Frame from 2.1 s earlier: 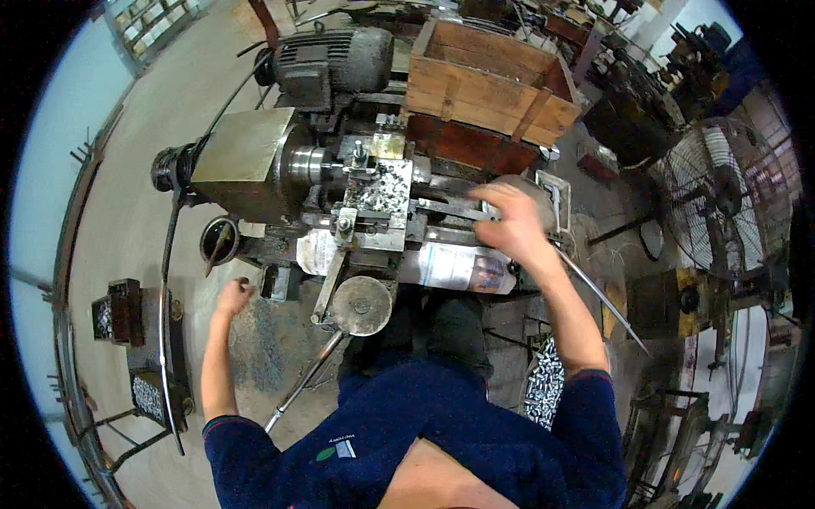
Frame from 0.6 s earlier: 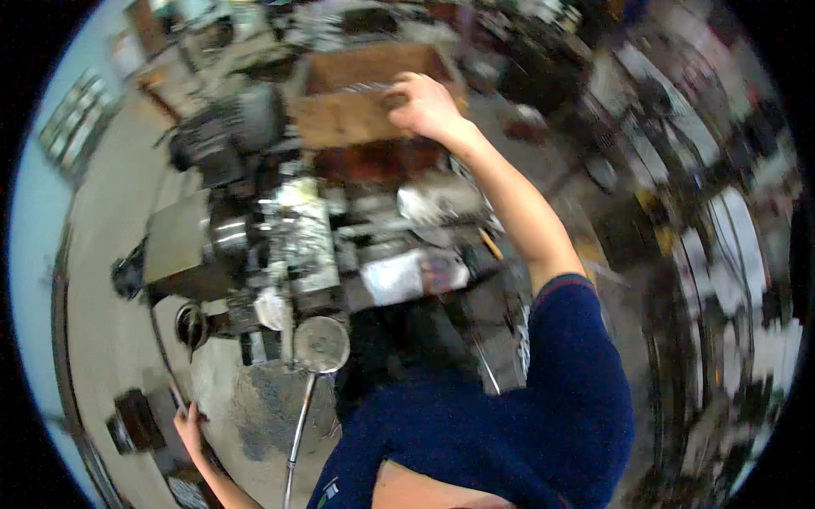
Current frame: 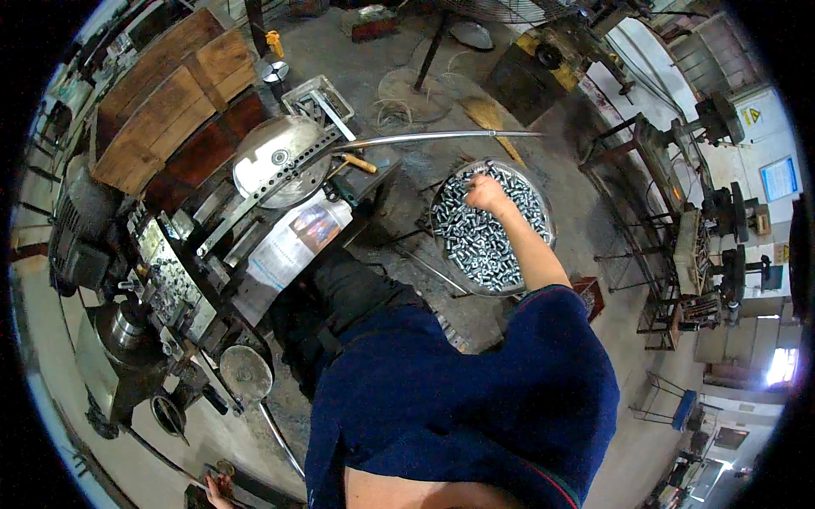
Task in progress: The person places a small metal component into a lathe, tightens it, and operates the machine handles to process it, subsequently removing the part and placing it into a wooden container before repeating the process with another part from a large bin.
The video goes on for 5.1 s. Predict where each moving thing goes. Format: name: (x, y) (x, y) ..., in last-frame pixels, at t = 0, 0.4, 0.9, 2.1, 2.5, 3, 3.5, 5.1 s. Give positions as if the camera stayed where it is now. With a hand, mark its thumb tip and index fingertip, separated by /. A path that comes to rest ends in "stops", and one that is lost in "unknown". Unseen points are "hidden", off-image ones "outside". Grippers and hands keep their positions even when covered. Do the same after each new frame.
long bent clamping lever: (191, 477) (195, 483) (192, 479) (206, 502) (206, 502) (206, 502) (212, 495) (166, 505)
lathe tool carriage: (172, 286) (172, 286) (172, 286) (172, 286) (172, 286) (172, 286) (172, 286) (208, 257)
small metal component: hidden hidden hidden (240, 329) (236, 328) (158, 309) (147, 284) (151, 288)
left hand: (210, 484)/(212, 477) (207, 477)/(215, 477) (209, 480)/(210, 482) (232, 341)/(239, 341) (222, 358)/(226, 353) (172, 441)/(161, 432) (230, 481)/(224, 482) (233, 423)/(223, 418)
right hand: (469, 194)/(468, 188) (461, 192)/(462, 185) (458, 189)/(462, 182) (275, 359)/(250, 348) (254, 364)/(234, 359) (169, 331)/(158, 330) (155, 298)/(151, 295) (463, 159)/(464, 148)

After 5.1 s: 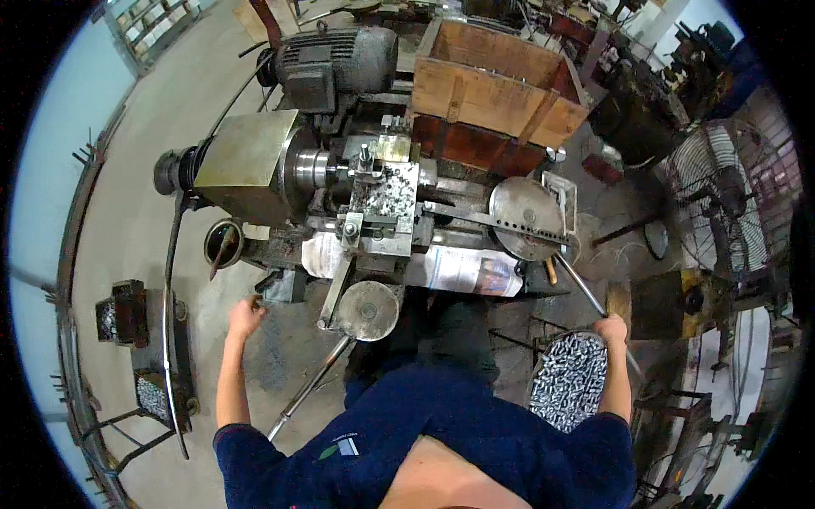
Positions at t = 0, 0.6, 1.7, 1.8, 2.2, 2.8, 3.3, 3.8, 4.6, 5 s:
long bent clamping lever: (168, 305) (168, 305) (168, 305) (168, 305) (168, 305) (189, 332) (185, 298) (187, 285) (181, 299) (185, 351)
steel feed lever on large disc: (599, 308) (545, 343) (612, 304) (609, 327) stops
steel feed lever on small disc: (309, 387) (316, 370) (309, 385) stops
small metal component: (337, 169) (337, 169) (337, 169) (337, 169) (337, 169) (330, 165) (491, 58) hidden hidden hidden
left hand: (264, 311)/(259, 298) (334, 369)/(329, 362) (282, 287)/(270, 288) (277, 290)/(267, 286) (186, 282)/(183, 277) (205, 329)/(199, 344) (202, 301)/(204, 303) (188, 292)/(192, 301) (189, 309)/(182, 301) (372, 269)/(362, 269)
right hand: (599, 327)/(605, 320) (533, 380)/(527, 372) (579, 299)/(585, 282) (567, 279)/(572, 259) (376, 199)/(367, 176) (340, 189)/(340, 182) (498, 100)/(496, 75) (603, 350)/(602, 351) (584, 342)/(586, 339) (460, 318)/(446, 291)

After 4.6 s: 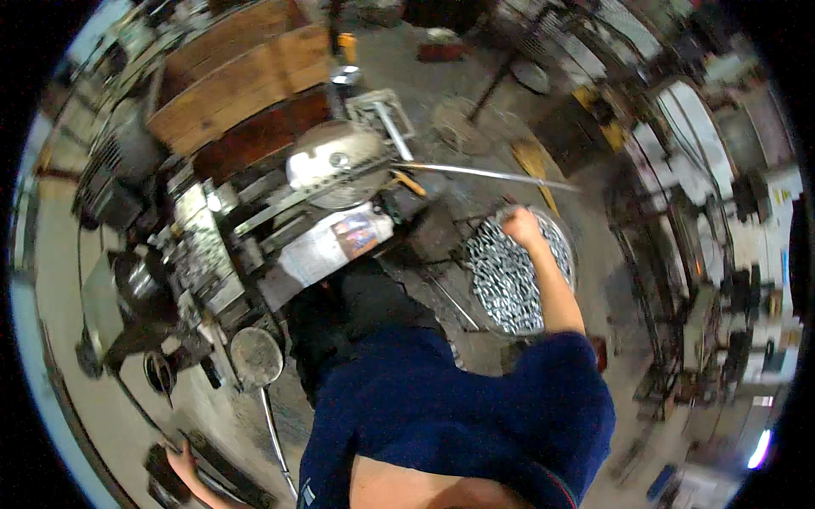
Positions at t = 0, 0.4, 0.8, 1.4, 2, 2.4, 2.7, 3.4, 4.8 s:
long bent clamping lever: (163, 434) (165, 479) (165, 479) (165, 479) (182, 452) (170, 463) (158, 452) stops
small metal component: hidden (297, 288) (249, 305) (213, 274) (184, 227) (188, 228) (180, 233) (179, 241) (179, 241)
left hand: (176, 436)/(169, 434) (214, 330)/(217, 330) (211, 332)/(235, 347) (168, 354)/(176, 345) (198, 449)/(188, 450) (182, 471)/(181, 471) (168, 452)/(159, 448) (213, 378)/(206, 372) (219, 366)/(214, 370)
right hand: (504, 227)/(505, 222) (316, 315)/(284, 301) (255, 352)/(231, 354) (202, 309)/(191, 305) (183, 260)/(180, 248) (185, 258)/(181, 247) (179, 261)/(169, 252) (494, 180)/(496, 166) (507, 189)/(514, 177)

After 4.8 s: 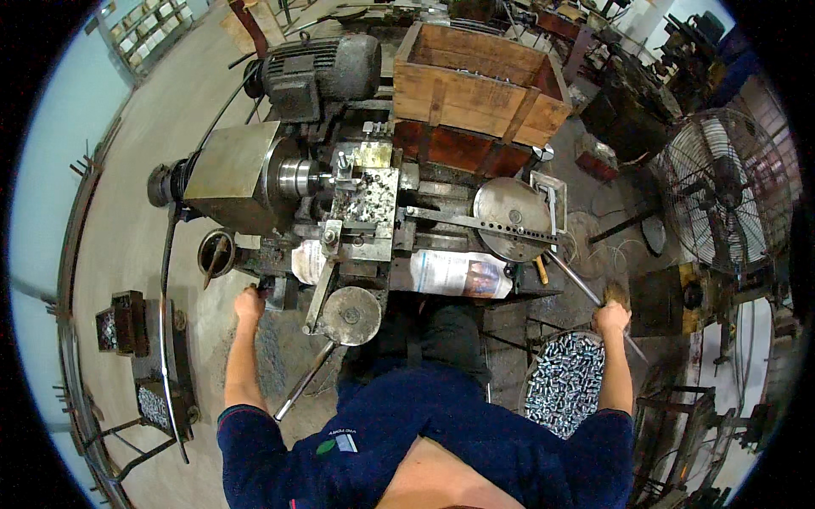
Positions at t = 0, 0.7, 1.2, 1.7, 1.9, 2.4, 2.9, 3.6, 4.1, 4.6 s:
long bent clamping lever: (163, 312) (163, 312) (190, 330) (180, 300) (181, 294) (173, 289) (172, 294) (181, 294) (172, 334) (172, 334)
steel feed lever on large disc: (596, 300) (622, 321) stops
small metal component: (323, 177) (323, 177) (311, 175) (448, 61) hidden hidden hidden hidden hidden hidden
small metal component: hidden hidden hidden hidden hidden hidden hidden hidden (420, 275) (375, 274)
left hand: (267, 295)/(258, 295) (225, 291)/(219, 284) (197, 341)/(192, 357) (195, 307)/(195, 310) (190, 298)/(187, 311) (181, 294)/(183, 305) (179, 296)/(180, 306) (185, 306)/(183, 310) (374, 276)/(366, 272) (372, 272)/(372, 285)
right hand: (597, 313)/(606, 307) (418, 218)/(409, 193) (325, 203)/(323, 193) (449, 93)/(453, 75) (513, 147)/(515, 114) (576, 350)/(578, 348) (563, 343)/(567, 339) (565, 335)/(572, 332) (438, 317)/(422, 288) (397, 311)/(377, 291)

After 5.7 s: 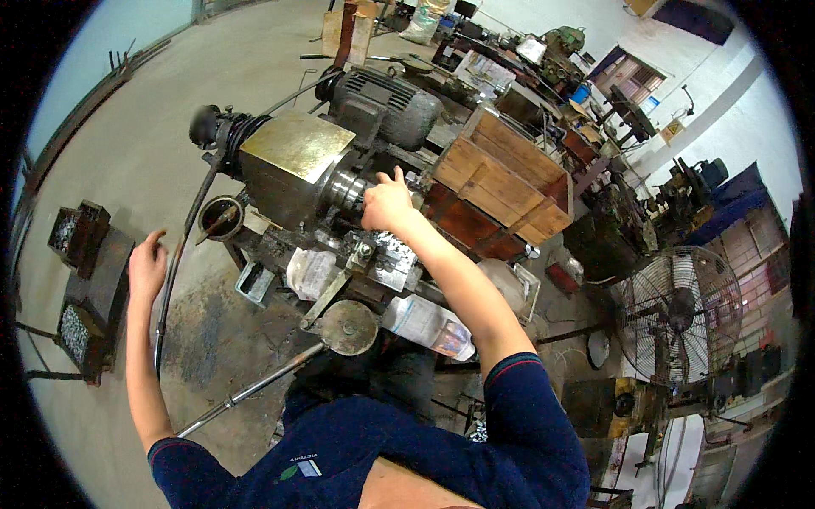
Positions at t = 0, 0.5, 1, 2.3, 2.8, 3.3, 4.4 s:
long bent clamping lever: (167, 293) (174, 272) (174, 276) (149, 244) stops
steel feed lever on large disc: (573, 391) (573, 391) (573, 391) (573, 391) (539, 388) (486, 400) (555, 373)
lathe tool carriage: (386, 257) (386, 257) (386, 257) (386, 257) (377, 245) (380, 240) (395, 237)
left hand: (166, 247)/(167, 232) (182, 290)/(172, 283) (182, 290)/(172, 283) (247, 289)/(240, 276) (226, 282)/(224, 273) (221, 317)/(220, 310) (249, 292)/(240, 282)
right hand: (374, 223)/(377, 211) (378, 220)/(368, 210) (378, 222)/(369, 210) (478, 285)/(476, 261) (533, 400)/(539, 395) (468, 431)/(468, 422) (534, 374)/(550, 358)

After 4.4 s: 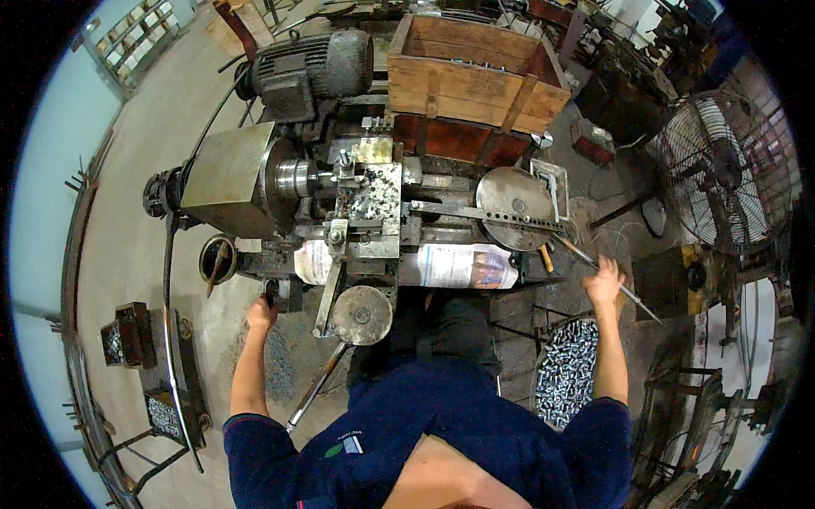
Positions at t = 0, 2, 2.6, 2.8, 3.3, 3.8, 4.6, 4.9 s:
long bent clamping lever: (166, 324) (185, 316) (205, 320) (227, 325) (207, 318) (268, 339) stops
small metal component: (323, 177) (454, 37) hidden hidden hidden hidden hidden hidden
small metal component: hidden hidden hidden hidden hidden (514, 293) (366, 281) (364, 280)
left hand: (279, 306)/(268, 301) (203, 320)/(204, 323) (201, 322)/(200, 326) (208, 322)/(207, 326) (197, 321)/(190, 324) (233, 278)/(235, 272) (362, 277)/(359, 289) (364, 280)/(362, 295)
right hand: (591, 279)/(603, 255) (447, 95)/(445, 71) (580, 337)/(582, 333) (585, 347)/(588, 341) (584, 330)/(589, 326) (518, 318)/(517, 298) (385, 324)/(376, 306) (387, 318)/(371, 303)

